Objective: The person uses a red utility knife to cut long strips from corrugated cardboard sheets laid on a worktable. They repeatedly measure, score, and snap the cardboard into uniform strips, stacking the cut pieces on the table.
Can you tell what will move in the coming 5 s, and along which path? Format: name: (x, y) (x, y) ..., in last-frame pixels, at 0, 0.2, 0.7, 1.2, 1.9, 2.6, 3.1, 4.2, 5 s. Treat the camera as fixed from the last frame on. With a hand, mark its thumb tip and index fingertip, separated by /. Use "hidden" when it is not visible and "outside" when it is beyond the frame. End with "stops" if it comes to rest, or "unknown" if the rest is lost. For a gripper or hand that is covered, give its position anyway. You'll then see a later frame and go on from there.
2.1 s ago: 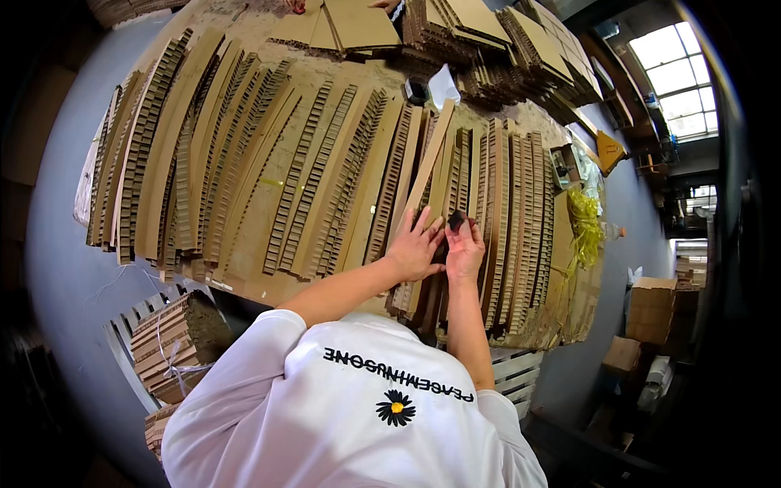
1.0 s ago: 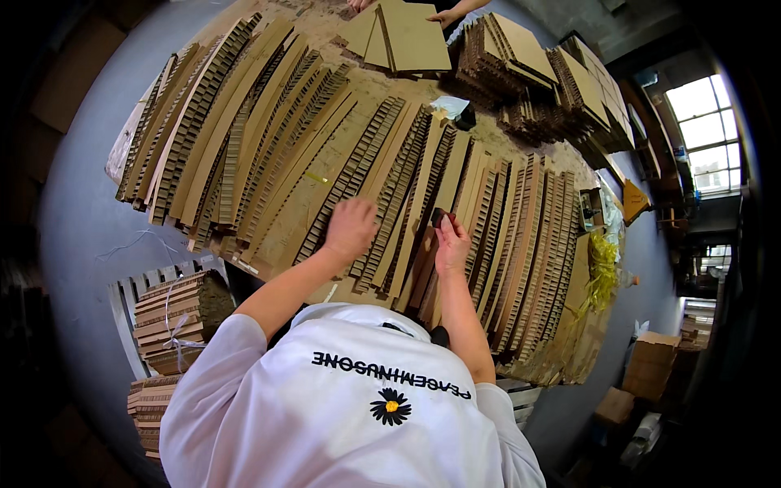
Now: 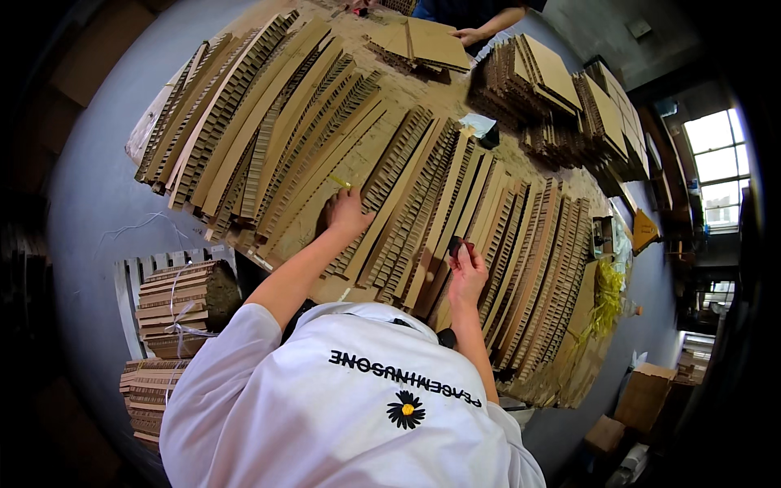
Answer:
small red and black hand stamp: (459, 246) (461, 249) (469, 260) (466, 257) (471, 265) (464, 260) (464, 264) (464, 265) (471, 271)
honeycomb cardboard strip: (393, 199) (393, 199) (393, 199) (393, 198) (400, 178) (374, 190) stops
left hand: (371, 214)/(351, 193) (367, 212)/(356, 195) (362, 201)/(347, 190) (394, 232)/(386, 216) (396, 207)/(392, 196) (398, 243)/(388, 235) (390, 243)/(389, 228) (400, 253)/(393, 243) (414, 246)/(405, 212)
right hand: (465, 246)/(463, 242) (467, 249)/(465, 245) (475, 260)/(473, 256) (472, 257)/(470, 253) (476, 266)/(475, 262) (469, 260)/(468, 256) (471, 265)/(468, 261) (468, 265)/(466, 262) (477, 270)/(474, 268)

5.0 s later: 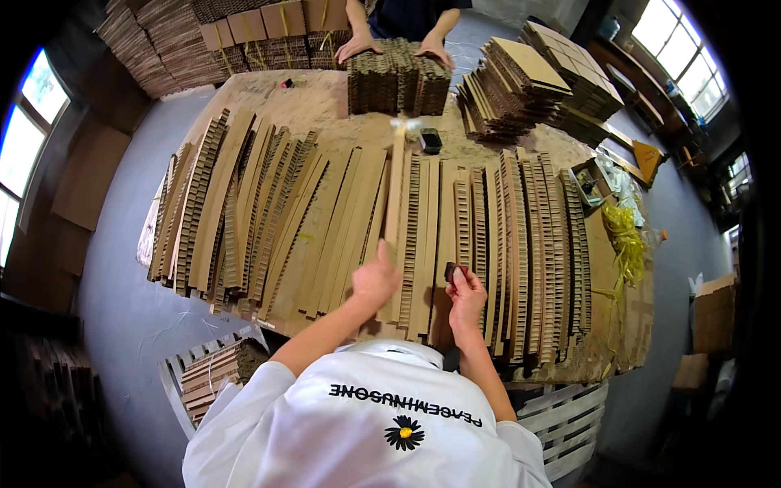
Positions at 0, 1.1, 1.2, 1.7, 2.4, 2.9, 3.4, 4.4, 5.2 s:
small red and black hand stamp: (454, 272) (395, 258) (402, 259) (432, 259) (429, 255) (417, 263) (435, 260) (452, 276) (425, 237)
left hand: (395, 269)/(377, 241) (320, 267)/(317, 241) (323, 257)/(319, 238) (396, 306)/(395, 298) (401, 293)/(402, 289) (404, 302)/(403, 293) (417, 312)/(420, 302) (433, 310)/(434, 293) (378, 231)/(370, 221)
right hand: (459, 270)/(457, 269) (395, 256)/(394, 253) (404, 254)/(402, 253) (434, 257)/(433, 257) (430, 250)/(429, 248) (420, 259)/(419, 257) (441, 258)/(438, 256) (457, 275)/(458, 273) (429, 234)/(428, 232)

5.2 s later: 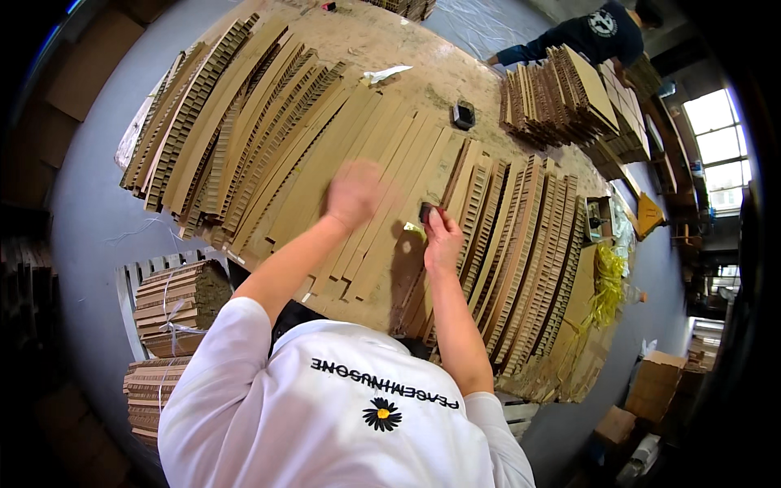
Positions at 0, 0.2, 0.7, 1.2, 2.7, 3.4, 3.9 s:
small red and black hand stamp: (428, 212) (411, 197) (409, 207) (405, 214) (459, 147) (473, 120) (362, 122)
left hand: (380, 190)/(375, 176) (326, 163)/(310, 147) (304, 254)/(280, 230) (310, 259)/(283, 244) (322, 185)/(307, 167) (332, 190)/(319, 168) (324, 188)/(320, 173)
right hand: (435, 211)/(433, 207) (411, 197)/(409, 195) (409, 203)/(408, 203) (405, 212)/(403, 210) (458, 144)/(458, 145) (470, 119)/(474, 116) (367, 124)/(365, 116)

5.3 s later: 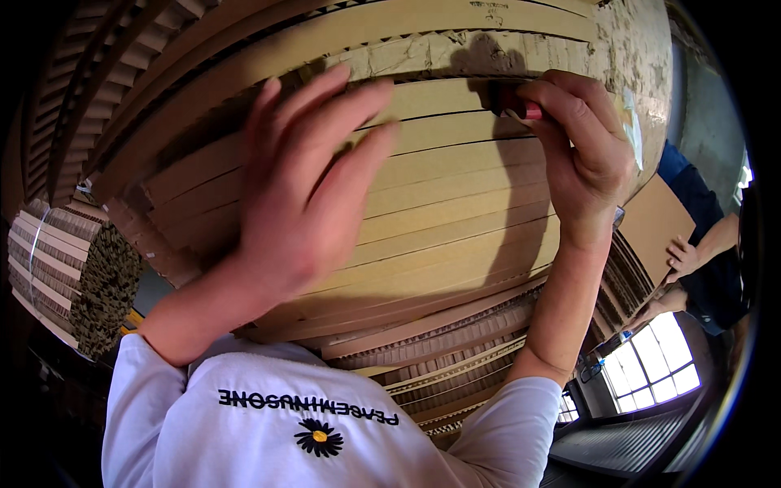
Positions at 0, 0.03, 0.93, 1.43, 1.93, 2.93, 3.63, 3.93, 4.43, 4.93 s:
small red and black hand stamp: (515, 101) (518, 104) (505, 99) (567, 131) (541, 131) (538, 128) (546, 154) (540, 153) (536, 148) (582, 162)
honeycomb cardboard strip: (378, 101) (378, 101) (378, 101) (378, 101) (378, 101) (378, 101) (378, 101) (378, 101) (378, 101) (413, 47)
honeycomb cardboard strip: (397, 135) (397, 135) (397, 135) (397, 135) (397, 135) (397, 135) (397, 135) (397, 135) (397, 135) (421, 87)
white paper scrap: (632, 132) (632, 132) (632, 132) (632, 132) (632, 132) (632, 132) (632, 132) (632, 132) (632, 132) (645, 116)
left hand: (346, 172)/(392, 139) (349, 184)/(398, 157) (473, 341)/(513, 343) (363, 139)/(392, 117) (366, 139)/(393, 117) (352, 151)/(394, 112) (353, 157)/(395, 111) (359, 163)/(396, 112) (362, 177)/(395, 110) (360, 137)/(382, 51)
right hand: (526, 106)/(530, 90) (527, 106)/(531, 90) (516, 99)/(518, 84) (563, 142)/(580, 128) (543, 139)/(555, 125) (541, 133)/(553, 123) (548, 163)/(559, 152) (543, 161)/(554, 149) (543, 155)/(549, 149) (583, 170)/(586, 160)

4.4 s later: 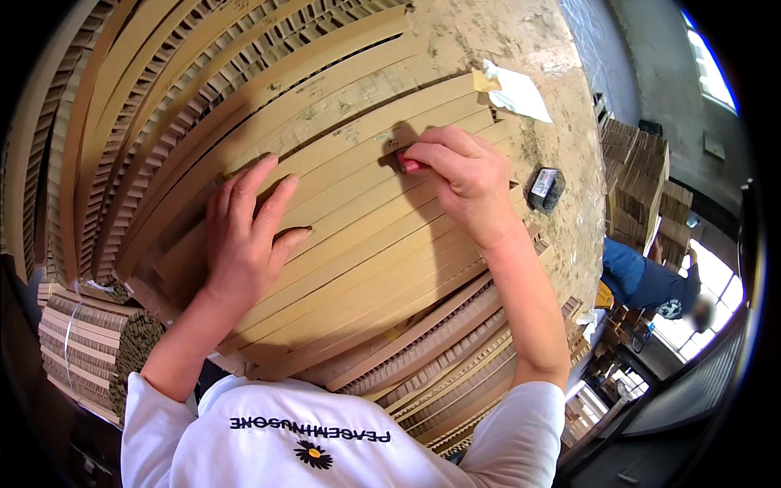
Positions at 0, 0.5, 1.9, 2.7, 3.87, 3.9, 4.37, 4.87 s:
small red and black hand stamp: (408, 161) (467, 150) (459, 179) (444, 175) (356, 180) (356, 180) (358, 181) (353, 176)
honeycomb cardboard strip: (320, 152) (295, 132) hidden hidden hidden hidden hidden hidden
honeycomb cardboard strip: (332, 174) (310, 157) hidden hidden hidden hidden hidden hidden
honeycomb cardboard strip: (356, 213) (356, 213) (356, 213) (339, 207) (286, 200) (286, 199) (305, 211) (280, 200)
white paper scrap: (516, 93) (512, 74) hidden hidden hidden hidden hidden hidden
left hand: (295, 233)/(291, 182) (288, 206)/(270, 148) unknown
right hand: (420, 163)/(415, 157) (470, 157)/(472, 146) (468, 182)/(466, 169) (451, 180)/(451, 167) (362, 182)/(360, 172) (361, 181)/(359, 172) (363, 185)/(360, 183) (358, 177)/(356, 168)

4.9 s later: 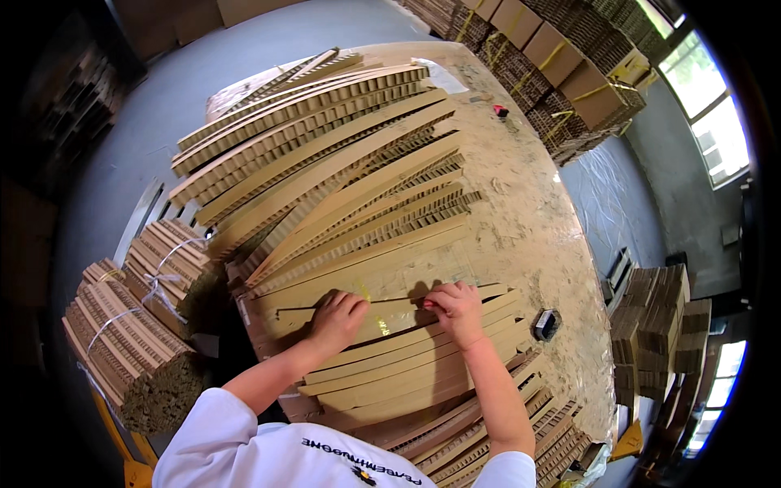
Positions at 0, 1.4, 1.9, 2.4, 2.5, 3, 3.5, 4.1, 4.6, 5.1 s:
small red and black hand stamp: (428, 303) (460, 322) (456, 312) (455, 312) (455, 312) (449, 312) (453, 312) (482, 329) (463, 321) (461, 321)
honeycomb cardboard strip: (384, 307) (409, 314) (413, 315) (411, 317) (411, 317) (408, 318) (407, 317) (405, 321) (376, 270) (376, 270)
left hand: (359, 316)/(366, 307) (361, 399)/(374, 347) (392, 321)/(396, 310) (394, 321)/(396, 313) (393, 321)/(396, 313) (389, 323)/(392, 315) (395, 315)/(391, 311) (394, 318)/(397, 307) (398, 335)/(398, 323) (398, 333)/(398, 323)
right hand: (430, 304)/(431, 298) (462, 326)/(464, 319) (462, 315)/(460, 308) (465, 314)/(459, 307) (464, 314)/(458, 306) (455, 314)/(454, 310) (455, 313)/(454, 310) (482, 336)/(486, 329) (465, 324)/(465, 317) (464, 324)/(464, 318)

